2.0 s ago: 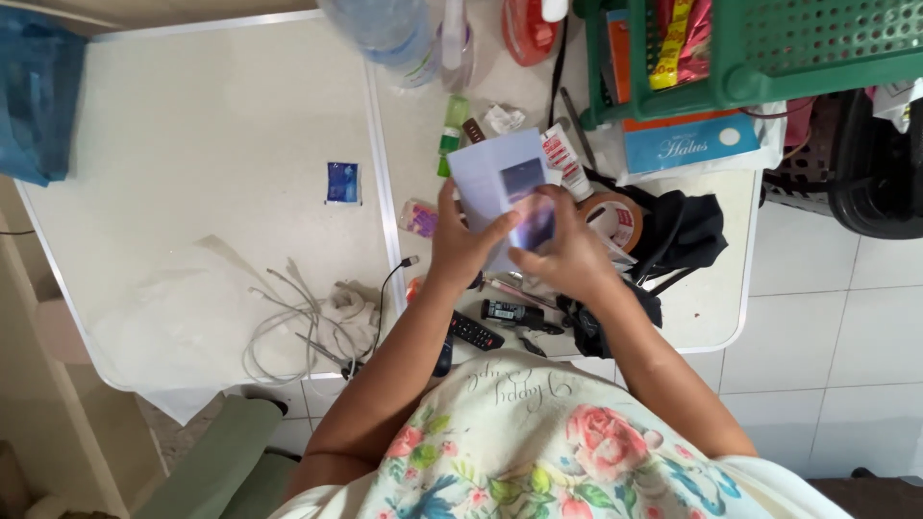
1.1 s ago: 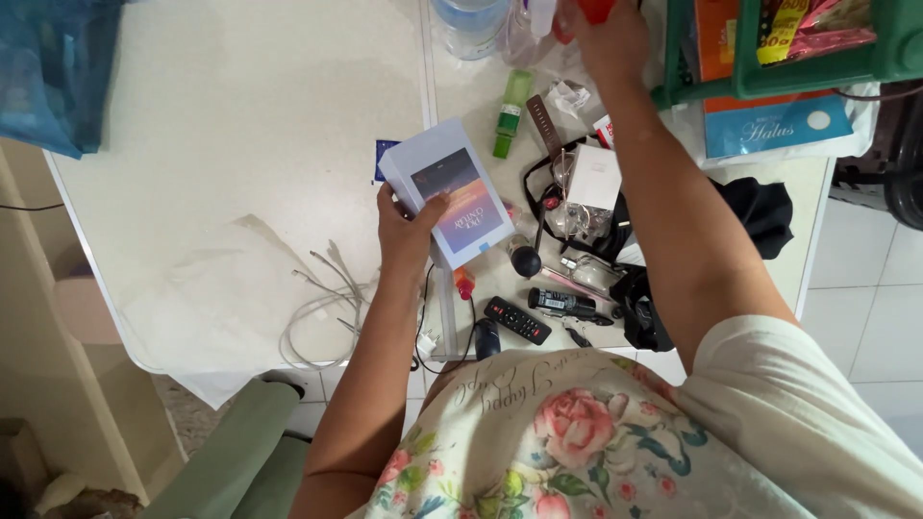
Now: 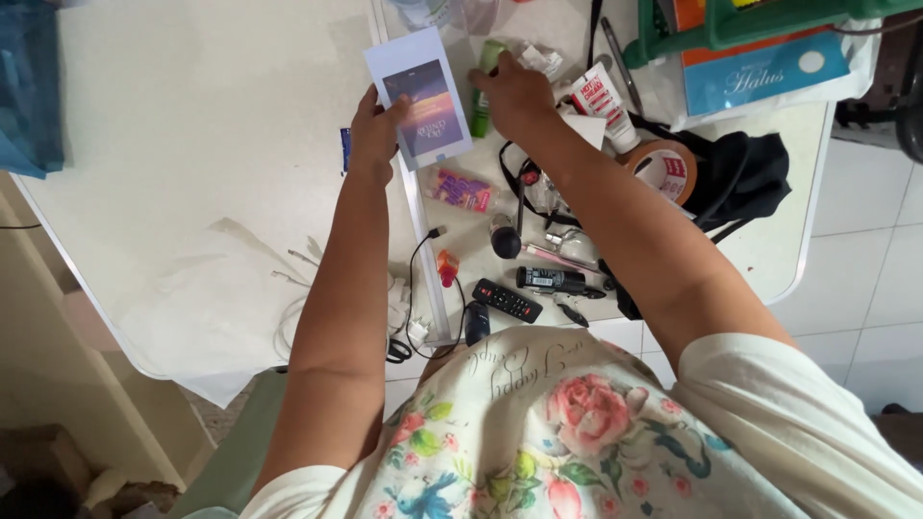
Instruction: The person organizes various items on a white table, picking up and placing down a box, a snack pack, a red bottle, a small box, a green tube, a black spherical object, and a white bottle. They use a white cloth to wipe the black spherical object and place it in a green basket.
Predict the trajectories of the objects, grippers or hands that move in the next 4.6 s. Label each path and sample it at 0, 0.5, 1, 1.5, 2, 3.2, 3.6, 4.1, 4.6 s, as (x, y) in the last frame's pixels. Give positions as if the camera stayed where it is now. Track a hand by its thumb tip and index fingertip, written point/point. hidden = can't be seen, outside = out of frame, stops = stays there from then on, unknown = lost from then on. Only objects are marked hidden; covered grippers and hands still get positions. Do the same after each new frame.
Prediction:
pale blue box with sunset picture: (418, 98) (448, 64) stops
slim green bottle: (483, 89) (483, 89) (516, 56) (557, 120) (733, 314) (805, 281) (800, 302) (829, 112) outside
off-white wiping cloth: hidden (548, 74) (672, 276) (737, 290) (736, 321) (845, 289) (837, 262) outside hidden
left hand: (406, 99)/(383, 83) (429, 103)/(412, 88) (501, 89)/(502, 74) (556, 119)/(545, 110) (759, 311)/(739, 302) (790, 308)/(793, 262) (807, 319)/(798, 277) (841, 148)/(824, 113) outside
right hand: (502, 94)/(470, 73) (537, 86)/(543, 54) (700, 279)/(680, 245) (778, 296)/(763, 255) (706, 346)/(717, 292) (845, 302)/(843, 274) (886, 255)/(845, 251) outside unknown

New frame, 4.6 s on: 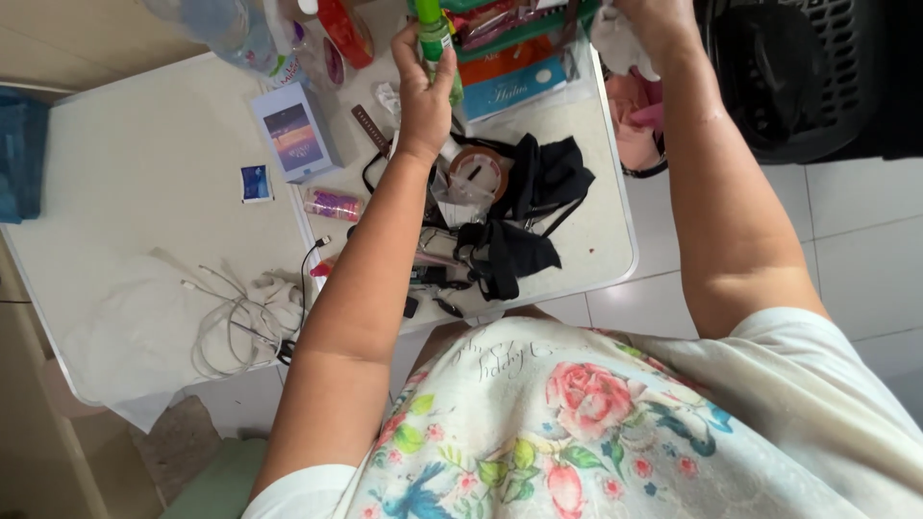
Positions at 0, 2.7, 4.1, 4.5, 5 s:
off-white wiping cloth: hidden (534, 262) (532, 335) (604, 299) (589, 315)
clear bottle with round black cap: hidden hidden (543, 251) (563, 227) (566, 228)

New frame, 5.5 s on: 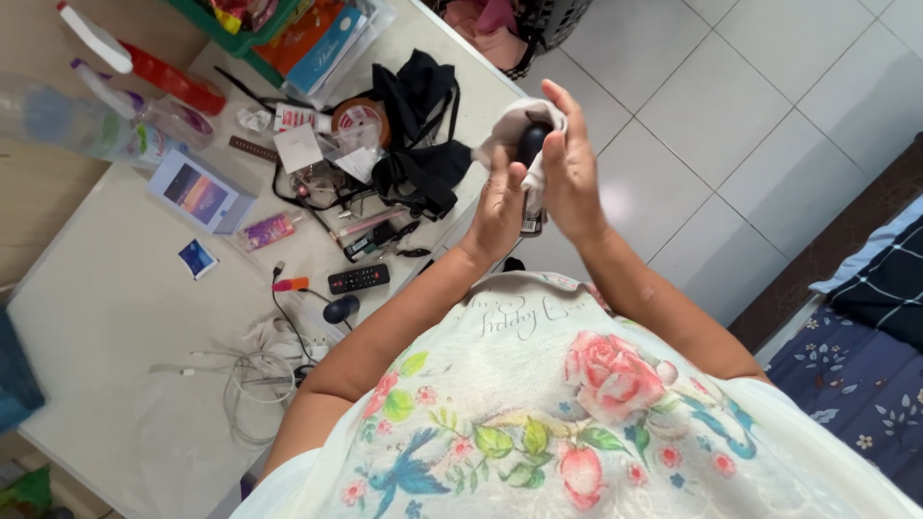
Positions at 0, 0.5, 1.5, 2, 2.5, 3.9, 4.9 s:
off-white wiping cloth: (513, 130) (505, 150) (511, 162) (517, 181) (494, 189) (448, 155) (468, 150)
clear bottle with round black cap: (534, 159) (526, 178) hidden hidden hidden hidden hidden
clear bottle with pink-purple label: (270, 231) (270, 231) (270, 231) (270, 231) (270, 231) (402, 196) (448, 172)
left hand: (522, 171)/(531, 151) (563, 222)/(508, 170) unknown
right hand: (543, 142)/(540, 100) (550, 102)/(526, 120) (536, 128)/(523, 130) (530, 164)/(533, 142) (507, 168)/(508, 151) (495, 150)/(469, 133) (490, 150)/(502, 154)

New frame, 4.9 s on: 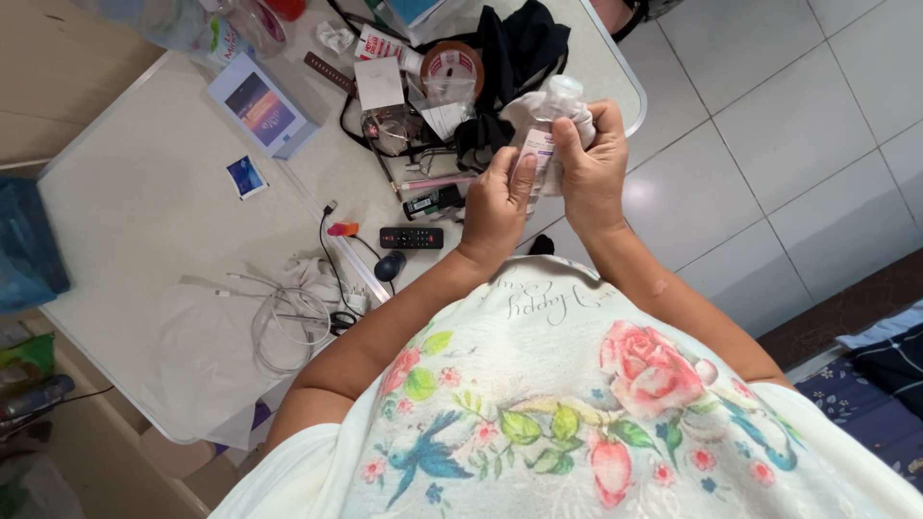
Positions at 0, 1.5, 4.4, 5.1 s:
off-white wiping cloth: (537, 118) (530, 179) hidden (494, 167)
clear bottle with pink-purple label: (542, 144) (497, 118) hidden hidden
small orange bottle with pink cap: (343, 229) (343, 229) (343, 229) (338, 251)
left hand: (535, 161)/(532, 163) (529, 130)/(492, 109) (430, 223)/(422, 215) (354, 243)/(345, 242)
right hand: (562, 122)/(572, 128) (521, 163)/(535, 125) (461, 13)/(460, 7) (507, 140)/(494, 126)

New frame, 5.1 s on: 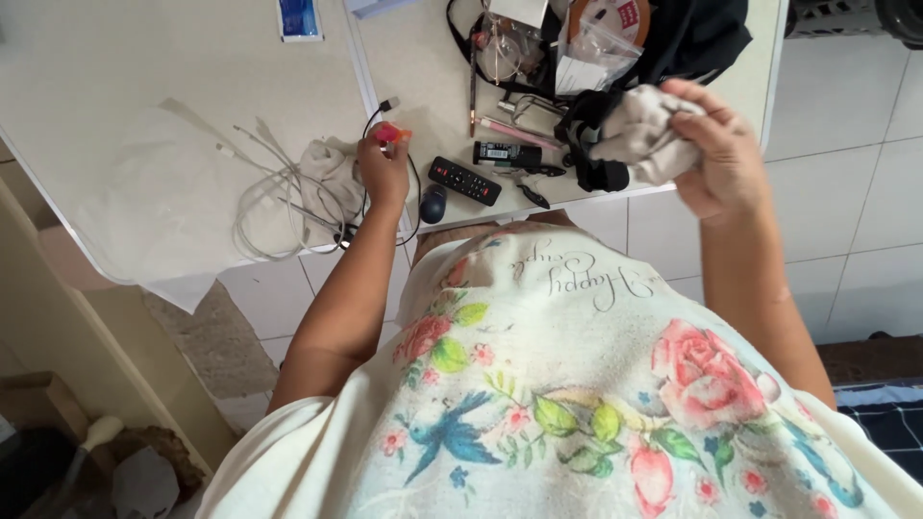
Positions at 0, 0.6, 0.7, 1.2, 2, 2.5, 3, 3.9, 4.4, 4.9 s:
off-white wiping cloth: (643, 133) (565, 95) (571, 90) (629, 112) (638, 100) (679, 40) (644, 113) (628, 33) (709, 25) outside
small orange bottle with pink cap: (391, 136) (526, 104) (534, 100) (599, 86) (591, 93) (592, 81) (620, 76) (634, 73) (686, 0) outside
left hand: (407, 133)/(396, 126) (534, 125)/(535, 109) (538, 116)/(546, 104) (583, 94)/(591, 67) (571, 80)/(565, 43) (611, 87)/(604, 61) (619, 79)/(623, 37) (639, 95)/outside (676, 31)/outside outside
right hand: (678, 111)/(671, 89) (551, 130)/(544, 64) (552, 126)/(549, 64) (603, 132)/(624, 72) (611, 125)/(648, 76) (621, 135)/(652, 69) (622, 114)/(639, 48) (646, 65)/(656, 3) (659, 35)/outside outside

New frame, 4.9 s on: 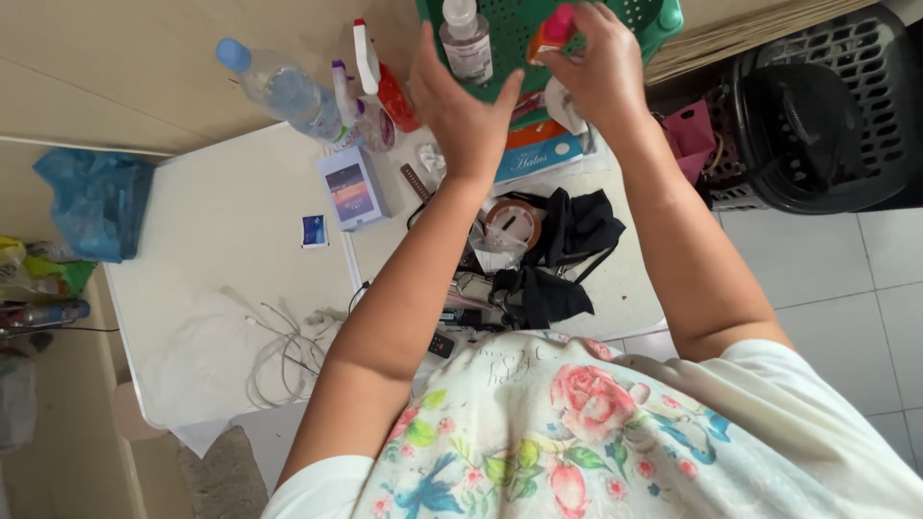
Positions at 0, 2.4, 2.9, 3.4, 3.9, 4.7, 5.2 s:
off-white wiping cloth: (564, 105) (529, 102) (544, 118) (502, 253) (499, 250) (440, 290) (487, 276)
small orange bottle with pink cap: (552, 33) (502, 43) hidden hidden hidden hidden hidden
dark navy roll-on deodorant: (390, 355) (390, 355) (390, 355) (390, 355) (390, 355) (403, 305) (456, 285)
right hand: (538, 54)/(561, 20) (507, 65)/(525, 15) (551, 71)/(558, 54) (516, 227)/(512, 214) (517, 231)/(507, 223) (463, 275)/(452, 259) (504, 276)/(496, 259)

